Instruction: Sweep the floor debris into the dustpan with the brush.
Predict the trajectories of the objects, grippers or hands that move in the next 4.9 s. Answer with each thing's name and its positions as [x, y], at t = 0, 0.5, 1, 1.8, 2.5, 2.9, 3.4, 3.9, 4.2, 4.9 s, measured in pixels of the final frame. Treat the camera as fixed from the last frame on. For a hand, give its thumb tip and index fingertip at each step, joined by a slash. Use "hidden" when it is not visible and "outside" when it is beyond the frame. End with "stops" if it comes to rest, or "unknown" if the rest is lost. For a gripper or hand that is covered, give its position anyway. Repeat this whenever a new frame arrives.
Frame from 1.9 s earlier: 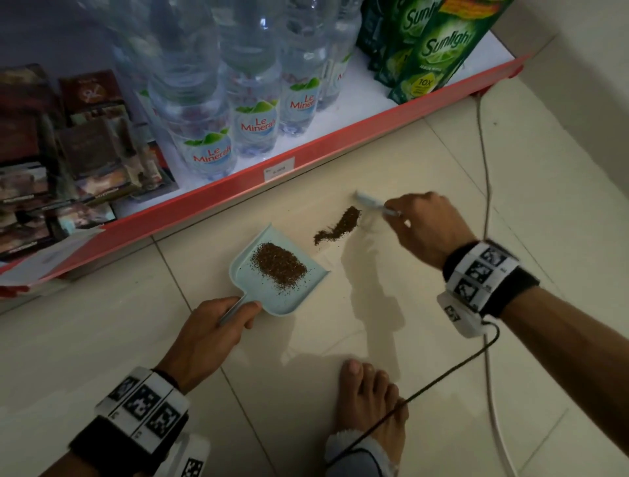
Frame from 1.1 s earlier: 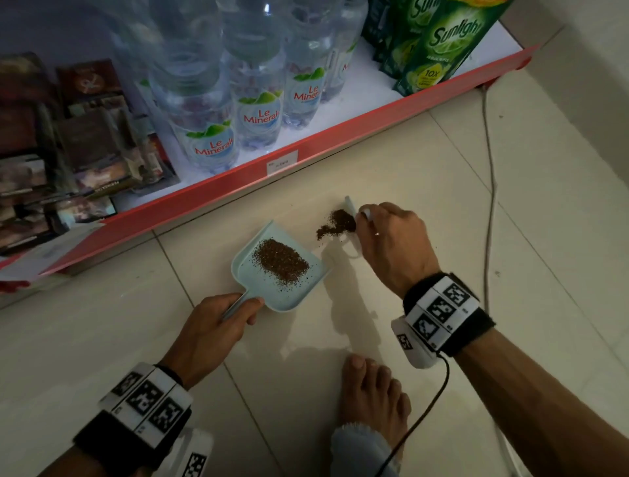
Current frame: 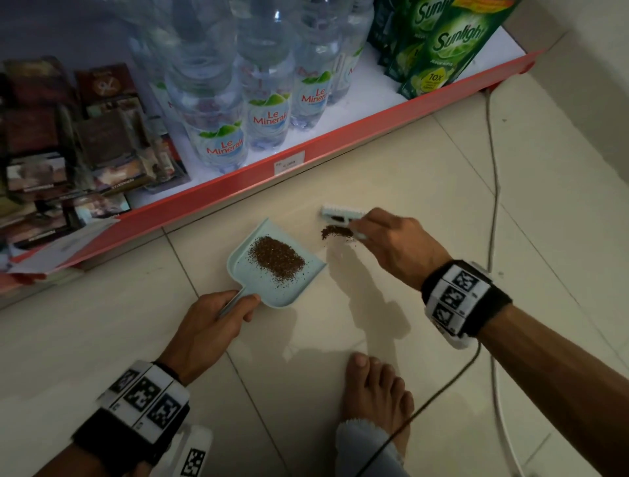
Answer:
light blue dustpan: [274, 266] [277, 273] [274, 277] [274, 291] [307, 269] [329, 251] [335, 250] [333, 253] [333, 252] [308, 271]
small light blue hand brush: [344, 215] [329, 204] [325, 217] [284, 207] [380, 181] [363, 201] [359, 207] [356, 221] [361, 219] [338, 206]
brown granular debris: [336, 230] [336, 230] [336, 230] [336, 230] [336, 230] [336, 230] [341, 239] [338, 244] [338, 244] [314, 263]
left hand: [255, 296]/[244, 324] [256, 303]/[246, 330] [255, 305]/[243, 333] [255, 321]/[242, 347] [289, 292]/[273, 314] [315, 267]/[299, 290] [325, 265]/[315, 289] [326, 269]/[319, 294] [328, 269]/[314, 295] [294, 288]/[278, 316]
right hand: [361, 236]/[356, 227] [350, 212]/[340, 205] [355, 196]/[347, 200] [306, 210]/[293, 204] [410, 180]/[400, 176] [378, 200]/[379, 207] [378, 202]/[375, 207] [377, 209]/[370, 215] [376, 215]/[372, 222] [364, 217]/[351, 209]

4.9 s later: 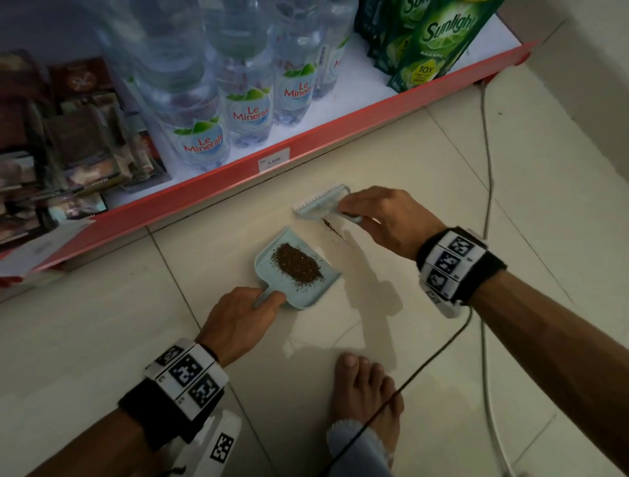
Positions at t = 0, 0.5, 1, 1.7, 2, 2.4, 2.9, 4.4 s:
light blue dustpan: [295, 270] [308, 272] [312, 270] [306, 273] [306, 274] [305, 275] [303, 277] [293, 283]
small light blue hand brush: [325, 204] [370, 213] [354, 221] [331, 242] [333, 246] [331, 250] [327, 252] [317, 254]
brown granular debris: [297, 264] [309, 265] [313, 263] [308, 265] [306, 267] [306, 268] [303, 270] [292, 277]
left hand: [281, 288]/[264, 316] [295, 291]/[277, 318] [300, 290]/[285, 310] [297, 292]/[286, 311] [296, 292]/[284, 311] [294, 294]/[284, 311] [291, 295]/[281, 313] [280, 302]/[268, 323]
right hand: [352, 215]/[339, 207] [391, 214]/[384, 205] [370, 214]/[366, 218] [349, 228]/[343, 232] [348, 236]/[343, 240] [343, 239]/[339, 241] [344, 235]/[338, 241] [330, 245]/[327, 245]

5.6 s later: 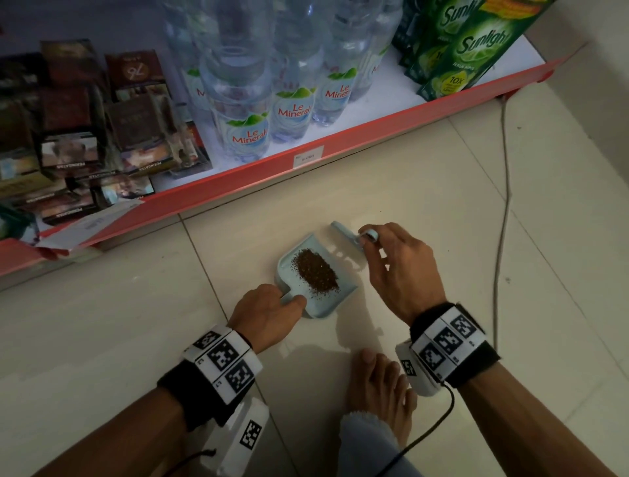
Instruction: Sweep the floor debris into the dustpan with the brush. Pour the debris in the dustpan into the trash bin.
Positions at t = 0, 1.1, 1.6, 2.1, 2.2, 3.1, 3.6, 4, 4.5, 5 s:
light blue dustpan: [313, 277] [194, 280] outside outside outside hidden hidden hidden hidden hidden
small light blue hand brush: [351, 237] [200, 235] outside hidden hidden hidden hidden hidden hidden hidden
brown granular debris: [316, 270] [193, 272] outside outside outside hidden hidden hidden hidden hidden
left hand: [301, 295]/[288, 313] [179, 321]/[169, 361] outside outside outside unknown
right hand: [365, 235]/[363, 232] [221, 217]/[215, 219] outside unknown

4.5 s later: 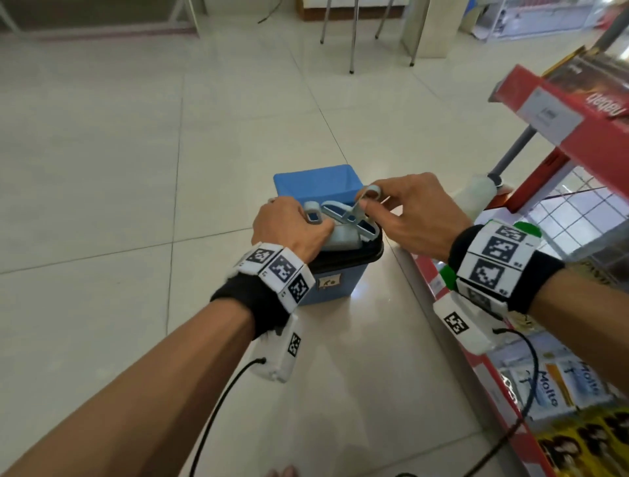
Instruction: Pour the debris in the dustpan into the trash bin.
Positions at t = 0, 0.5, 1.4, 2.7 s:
light blue dustpan: [337, 234] [336, 229] [332, 246] [212, 311]
small light blue hand brush: [352, 217] [351, 201] [354, 226] [233, 307]
blue swing lid of trash bin: [316, 185] [313, 190] [318, 194] [321, 223]
left hand: [331, 216]/[308, 233] [326, 211]/[306, 230] [317, 227]/[303, 239] [214, 276]/[207, 279]
right hand: [365, 199]/[362, 208] [373, 186]/[365, 189] [372, 206]/[367, 211] [220, 266]/[230, 274]

